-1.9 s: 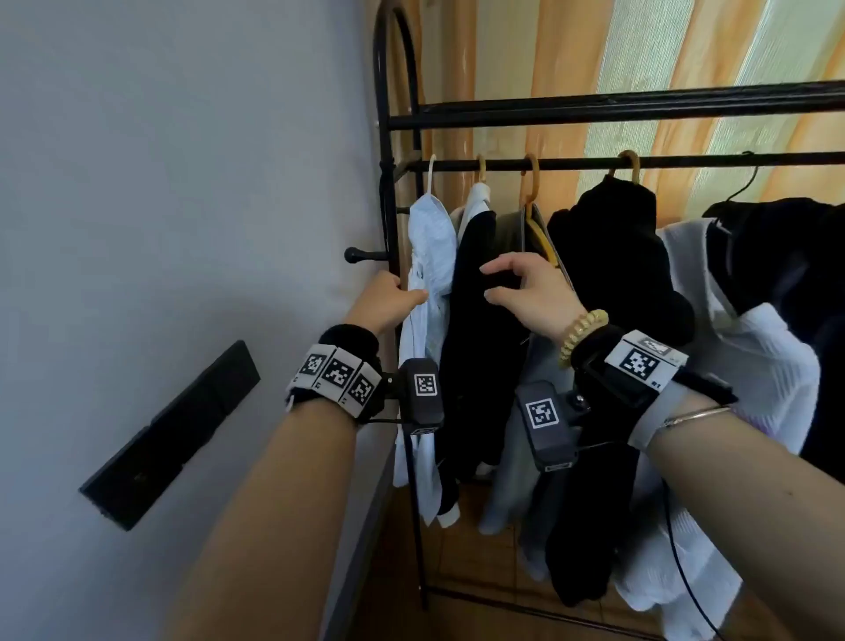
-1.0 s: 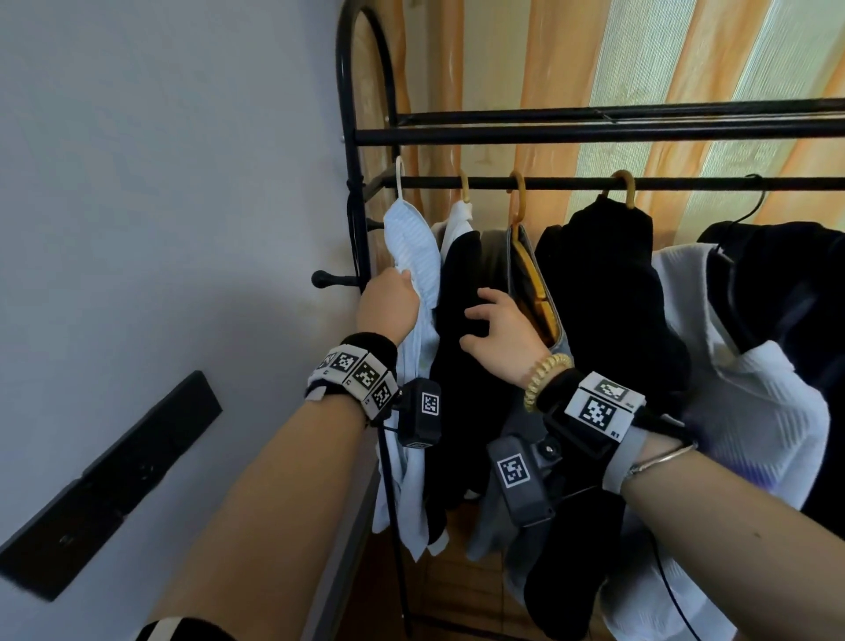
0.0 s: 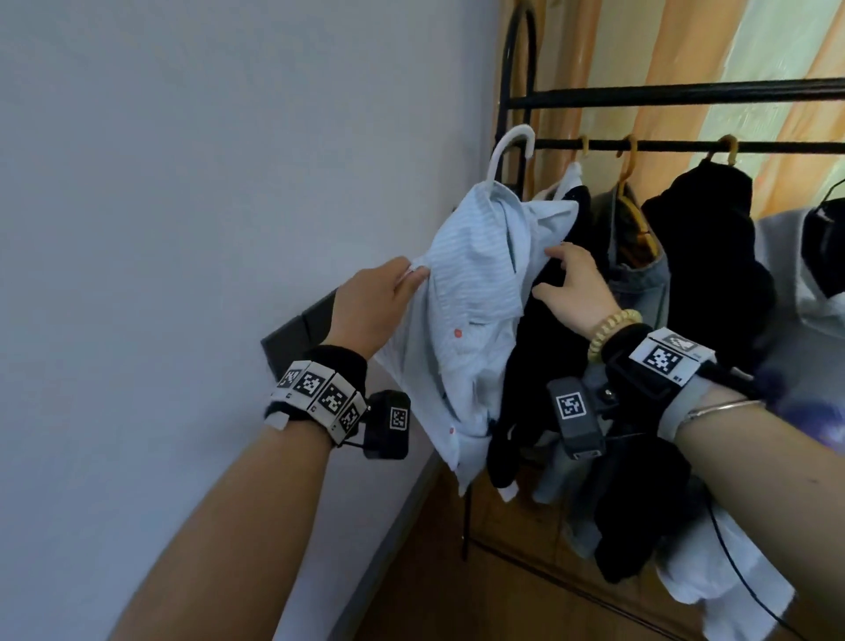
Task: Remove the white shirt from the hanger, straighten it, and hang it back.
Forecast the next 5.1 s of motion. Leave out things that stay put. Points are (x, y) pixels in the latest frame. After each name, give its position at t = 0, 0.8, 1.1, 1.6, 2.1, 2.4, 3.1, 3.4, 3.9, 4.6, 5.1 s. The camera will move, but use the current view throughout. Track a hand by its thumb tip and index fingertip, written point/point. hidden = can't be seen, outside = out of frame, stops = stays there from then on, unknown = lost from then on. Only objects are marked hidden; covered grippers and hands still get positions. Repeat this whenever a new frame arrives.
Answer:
white striped shirt on white hanger: (465, 330) (484, 594) (515, 616) (501, 516) (468, 557) (487, 625) (482, 627) (492, 620) (523, 635) (565, 627) outside
left hand: (421, 267)/(397, 295) (419, 404)/(386, 399) (438, 367)/(381, 399) (415, 319)/(383, 358) (410, 383)/(340, 389) (424, 357)/(345, 384) (435, 317)/(377, 373) (463, 357)/(396, 404) (471, 336)/(415, 393) (398, 356)/(367, 381) (485, 375)/(455, 355)
right hand: (536, 286)/(548, 251) (575, 387)/(577, 384) (609, 414)/(669, 341) (646, 405)/(643, 450) (764, 318)/(748, 377) (659, 377)/(682, 343) (741, 463)/(745, 491) (789, 400)/(791, 434) (665, 424)/(640, 407) (733, 356)/(733, 373) (754, 381)/(751, 407)

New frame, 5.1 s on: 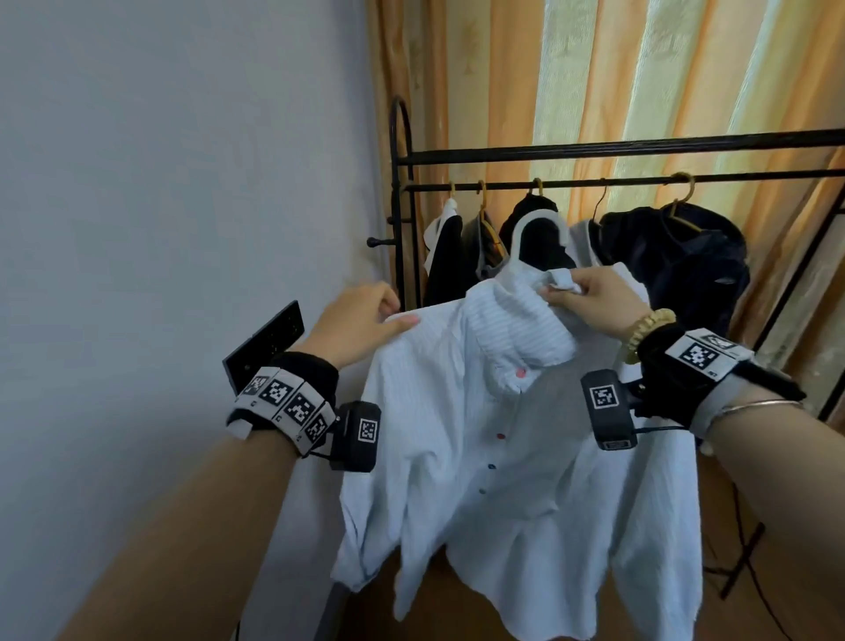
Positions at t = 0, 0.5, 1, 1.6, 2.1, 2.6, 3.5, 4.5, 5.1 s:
white striped shirt on white hanger: (522, 449) (503, 443) (468, 449) (499, 458) (511, 453) (507, 447) (504, 440) (505, 451) (497, 440)
left hand: (420, 315)/(399, 313) (441, 313)/(430, 325) (407, 305)/(397, 325) (381, 316)/(389, 308) (525, 308)/(479, 314) (490, 321)/(482, 329) (429, 281)/(431, 281) (356, 305)/(363, 306) (424, 297)/(418, 315)
right hand: (541, 289)/(545, 303) (546, 321)/(542, 319) (537, 318)/(545, 335) (545, 318)/(548, 334) (536, 320)/(527, 334) (556, 318)/(541, 321) (566, 318)/(546, 317) (586, 316)/(565, 304) (578, 308)/(558, 299)

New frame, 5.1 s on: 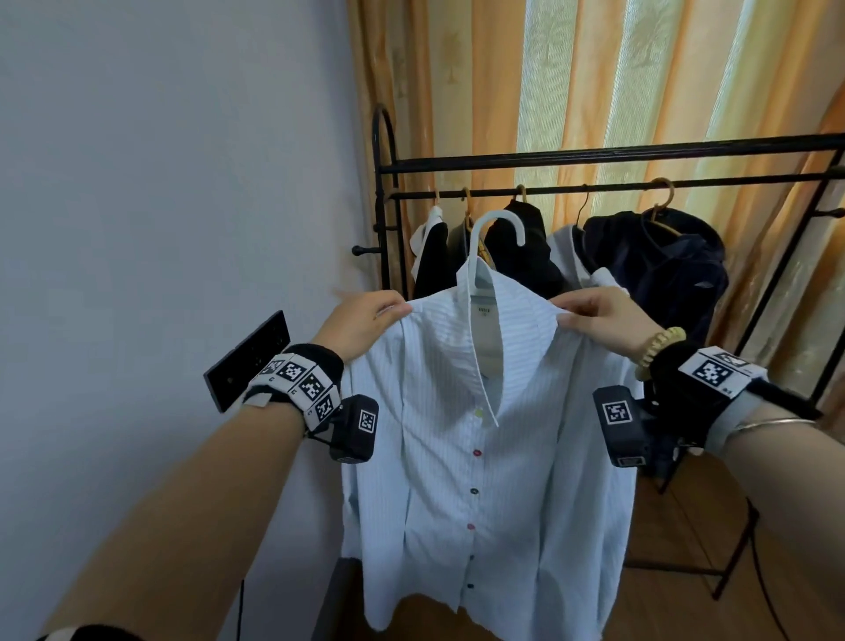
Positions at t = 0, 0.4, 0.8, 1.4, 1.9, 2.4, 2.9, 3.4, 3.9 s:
white striped shirt on white hanger: (482, 449) (479, 441) (449, 452) (477, 445) (495, 420) (450, 373) (429, 358) (452, 376) (437, 361)
left hand: (407, 306)/(401, 324) (400, 297)/(373, 316) (376, 311)/(359, 329) (384, 324)/(376, 319) (454, 324)/(442, 305) (416, 317)/(420, 315) (402, 294)/(395, 297) (431, 297)/(432, 276) (442, 275)/(431, 294)
right hand: (560, 314)/(541, 306) (567, 311)/(562, 313) (532, 331)/(525, 324) (519, 333)/(546, 344) (517, 321)/(526, 334) (464, 293)/(476, 306) (465, 276)/(474, 291) (478, 290)/(486, 302) (441, 292)/(441, 295)

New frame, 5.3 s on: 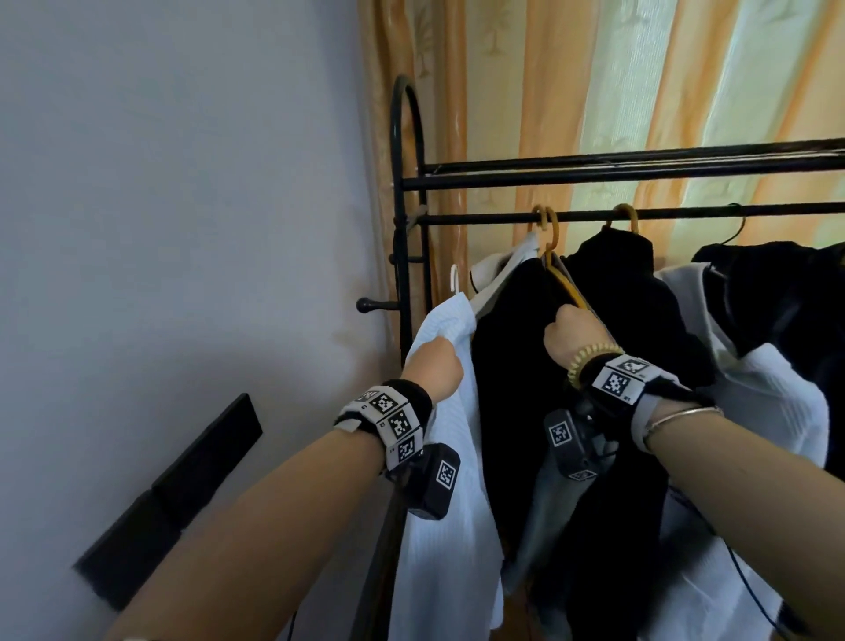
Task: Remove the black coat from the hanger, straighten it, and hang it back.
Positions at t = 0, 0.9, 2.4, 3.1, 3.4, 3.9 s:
white striped shirt on white hanger: (452, 463) (608, 331) (448, 376) hidden hidden hidden
black white-collared coat on orange hanger: (518, 397) (560, 378) (527, 414) (570, 586) outside outside
left hand: (445, 353)/(444, 360) (476, 277)/(472, 280) (449, 339)/(450, 300) (445, 444)/(439, 423) (475, 509)/(479, 467) outside/(517, 597)
right hand: (556, 324)/(561, 340) (586, 318)/(597, 332) (543, 325)/(551, 339) (608, 453)/(606, 464) (694, 561)/(678, 561) outside

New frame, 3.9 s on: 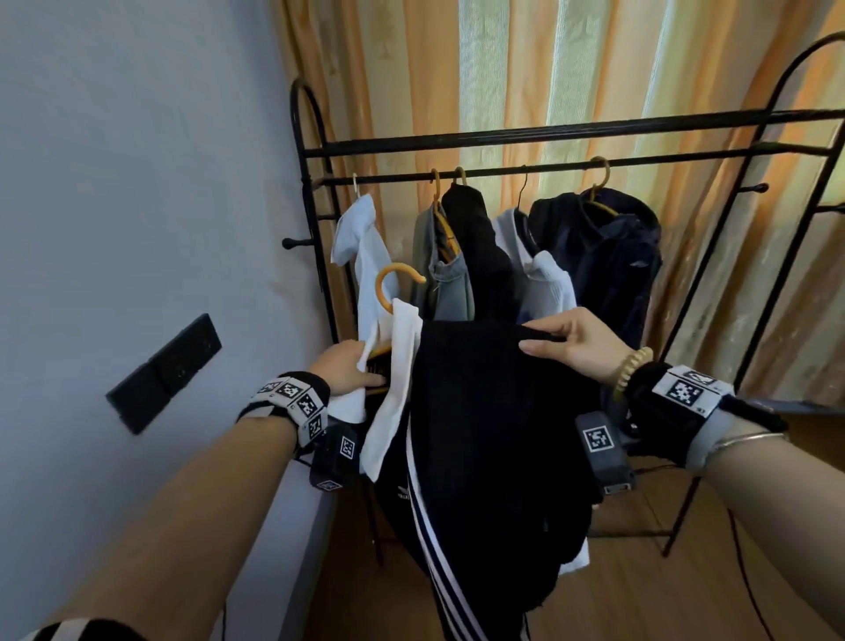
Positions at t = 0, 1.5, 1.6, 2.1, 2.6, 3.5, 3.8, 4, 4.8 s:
black white-collared coat on orange hanger: (488, 463) (426, 464) (427, 472) (444, 456) (481, 448) (457, 437) (442, 426) (443, 430) (480, 444)
left hand: (389, 379)/(375, 367) (407, 321)/(376, 340) (404, 317)/(382, 335) (379, 341)/(366, 327) (354, 318)/(347, 332) (408, 293)/(395, 309) (389, 277)/(384, 295) (382, 291)/(353, 318) (406, 294)/(395, 320)
right hand: (522, 345)/(507, 333) (513, 294)/(512, 287) (494, 302)/(510, 273) (478, 302)/(500, 320) (491, 317)/(500, 328) (533, 263)/(524, 270) (559, 333)/(565, 322) (581, 320)/(577, 323) (545, 289)/(554, 320)

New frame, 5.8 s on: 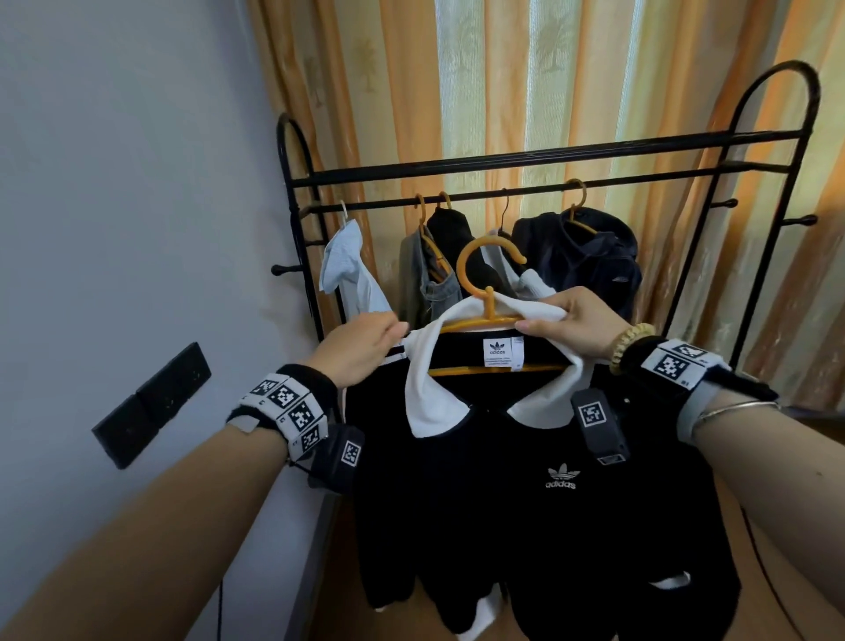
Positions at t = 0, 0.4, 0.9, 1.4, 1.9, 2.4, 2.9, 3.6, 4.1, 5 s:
black white-collared coat on orange hanger: (508, 476) (501, 473) (464, 466) (481, 474) (500, 479) (507, 460) (523, 466) (529, 488) (497, 466) (484, 472)
left hand: (402, 328)/(387, 349) (441, 332)/(406, 358) (431, 328)/(391, 363) (434, 323)/(389, 351) (441, 324)/(424, 350) (421, 316)/(408, 339) (483, 324)/(469, 334) (486, 339)/(482, 325) (464, 312)/(449, 312) (475, 331)/(449, 352)
right hand: (516, 324)/(528, 334) (540, 313)/(543, 292) (548, 296)/(536, 304) (520, 310)/(520, 320) (503, 331)/(504, 321) (520, 303)/(530, 319) (507, 310)/(518, 326) (513, 304)/(532, 324) (539, 296)/(520, 288) (513, 344)/(536, 367)

